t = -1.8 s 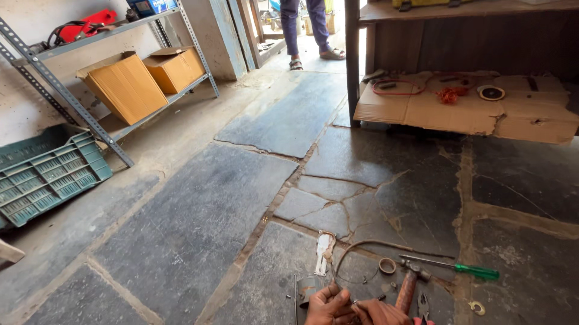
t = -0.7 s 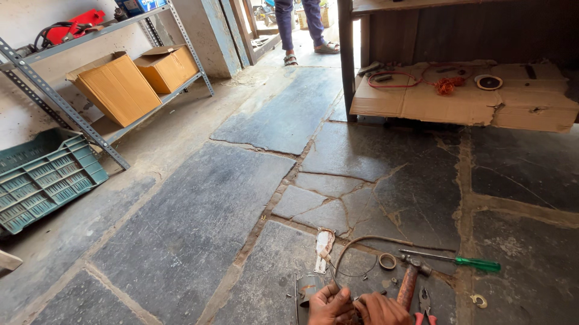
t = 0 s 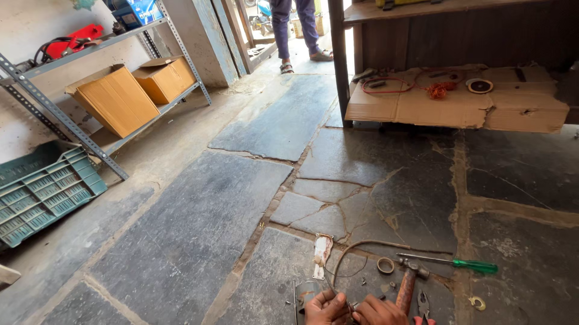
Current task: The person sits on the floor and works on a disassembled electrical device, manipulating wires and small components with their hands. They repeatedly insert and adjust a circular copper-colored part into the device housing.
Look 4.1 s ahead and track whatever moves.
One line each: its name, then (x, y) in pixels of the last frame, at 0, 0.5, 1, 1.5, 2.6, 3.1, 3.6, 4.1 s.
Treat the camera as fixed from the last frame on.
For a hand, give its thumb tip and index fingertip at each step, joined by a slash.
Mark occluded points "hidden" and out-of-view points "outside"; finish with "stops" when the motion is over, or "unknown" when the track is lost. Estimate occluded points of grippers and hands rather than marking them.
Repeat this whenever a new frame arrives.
round copper-colored brush plate with black wire lead: (350, 314) outside outside outside outside (358, 321) (359, 309) (360, 314)
left hand: (344, 289)/(343, 293) (351, 314)/(355, 313) outside outside outside (331, 300)/(334, 299) (330, 288)/(332, 282) (329, 292)/(327, 287)
right hand: (354, 311)/(360, 311) (376, 297)/(383, 294) (384, 288)/(379, 292) (388, 283)/(388, 293) (429, 272)/(433, 265) outside/(350, 313) (352, 315)/(353, 307) (350, 321)/(350, 310)

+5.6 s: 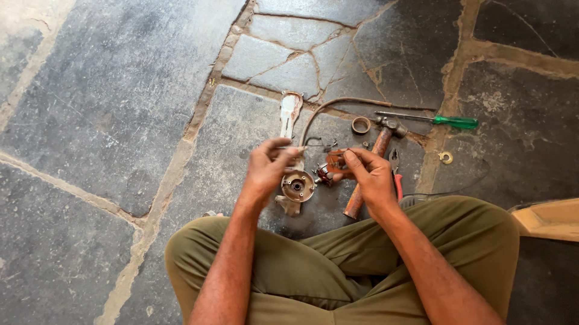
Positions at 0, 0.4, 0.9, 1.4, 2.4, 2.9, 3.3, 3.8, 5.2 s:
round copper-colored brush plate with black wire lead: (337, 162) (312, 176) (298, 186) (308, 190) (307, 187) (306, 186) (306, 189) stops
left hand: (296, 153)/(290, 144) (273, 142)/(272, 148) (274, 177)/(273, 164) (280, 191)/(284, 184) (291, 184)/(283, 185) (286, 188)/(280, 184) (288, 193)/(282, 184) (287, 183)/(284, 183) (287, 192)/(284, 187)
right hand: (348, 154)/(337, 153) (310, 186)/(299, 174) (306, 199)/(297, 174) (311, 209)/(310, 174) (315, 201)/(310, 174) (312, 199)/(311, 171) (318, 203)/(312, 168) (324, 188)/(316, 180) (317, 200)/(309, 182)

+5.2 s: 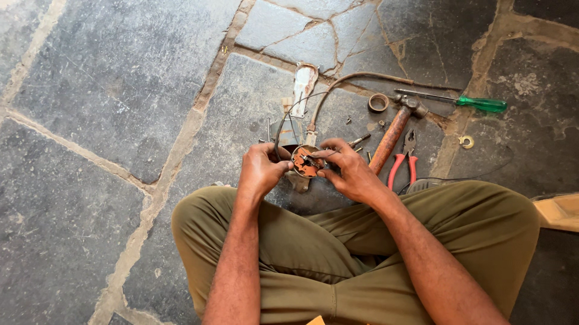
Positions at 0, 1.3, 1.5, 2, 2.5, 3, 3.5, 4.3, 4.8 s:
round copper-colored brush plate with black wire lead: (307, 162) (305, 159) (306, 158) (309, 158) (310, 159) (312, 164) (314, 158) stops
left hand: (291, 163)/(288, 158) (287, 161)/(287, 154) (287, 161)/(287, 154) (292, 161)/(291, 153) (298, 160)/(292, 155) (298, 163)/(292, 159) (298, 153)/(292, 150) (296, 151)/(286, 147) (292, 155)/(284, 144)
right hand: (320, 174)/(314, 155) (311, 175)/(317, 151) (310, 173)/(317, 151) (314, 174)/(323, 153) (315, 175)/(326, 153) (317, 183)/(322, 157) (316, 168)/(322, 148) (328, 138)/(327, 149) (330, 150)/(330, 147)

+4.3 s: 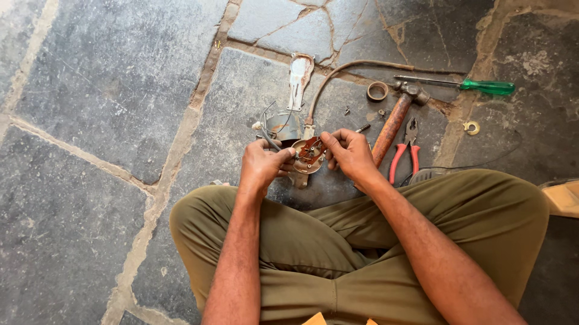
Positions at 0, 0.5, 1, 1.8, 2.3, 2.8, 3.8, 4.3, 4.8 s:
round copper-colored brush plate with black wire lead: (310, 150) (310, 153) (306, 159) (307, 155) (306, 147) (304, 152) (309, 152) (320, 158) (325, 169)
left hand: (292, 150)/(282, 146) (288, 154)/(280, 144) (285, 161)/(279, 150) (289, 157)/(290, 151) (287, 146)/(288, 140) (287, 149)/(288, 143) (296, 152)/(294, 141) (304, 151)/(301, 130) (312, 154)/(309, 134)
right hand: (323, 135)/(324, 146) (327, 147)/(327, 145) (325, 158)/(321, 151) (324, 150)/(318, 146) (322, 143)/(316, 137) (319, 150)/(311, 134) (307, 171)/(307, 138) (318, 149)/(313, 143) (323, 151)/(318, 148)

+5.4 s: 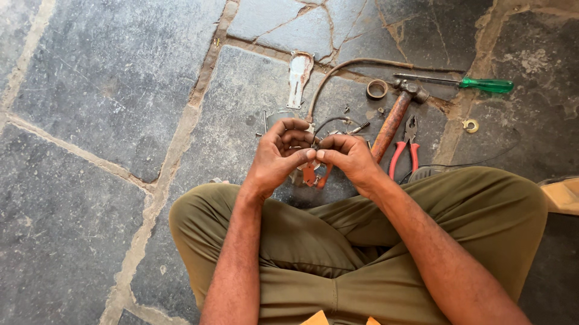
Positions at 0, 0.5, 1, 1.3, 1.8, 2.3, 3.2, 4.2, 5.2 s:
round copper-colored brush plate with black wire lead: (316, 174) (317, 175) (317, 180) (322, 170) (332, 160) (325, 170) (328, 175) (306, 153) (294, 103)
left hand: (314, 153)/(307, 125) (308, 151)/(290, 127) (309, 147)/(307, 128) (288, 126)/(286, 117) (307, 135)/(305, 129) (311, 138)/(303, 109) (305, 148)/(305, 127) (278, 140)/(273, 138) (272, 101)/(279, 97)
right hand: (321, 153)/(316, 155) (318, 158)/(318, 158) (316, 172)/(319, 166) (324, 151)/(323, 149) (325, 151)/(330, 147) (328, 147)/(326, 148) (327, 156)/(326, 155) (308, 171)/(310, 139) (298, 121)/(300, 94)

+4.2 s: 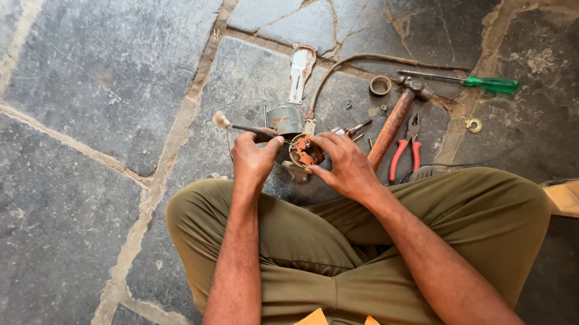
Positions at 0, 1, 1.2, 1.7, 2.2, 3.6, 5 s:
round copper-colored brush plate with black wire lead: (308, 152) (296, 100) (295, 96) (292, 103) (292, 103) (293, 111) (293, 110)
left hand: (279, 138)/(274, 136) (273, 97)/(281, 93) (275, 93)/(281, 91) (270, 98)/(271, 100) (271, 98)/(271, 102) (269, 107)/(269, 106) (279, 103)/(291, 92)
right hand: (309, 170)/(312, 137) (300, 119)/(302, 91) (298, 114)/(301, 90) (295, 119)/(296, 95) (294, 121)/(297, 99) (296, 126)/(300, 104) (307, 122)/(306, 108)

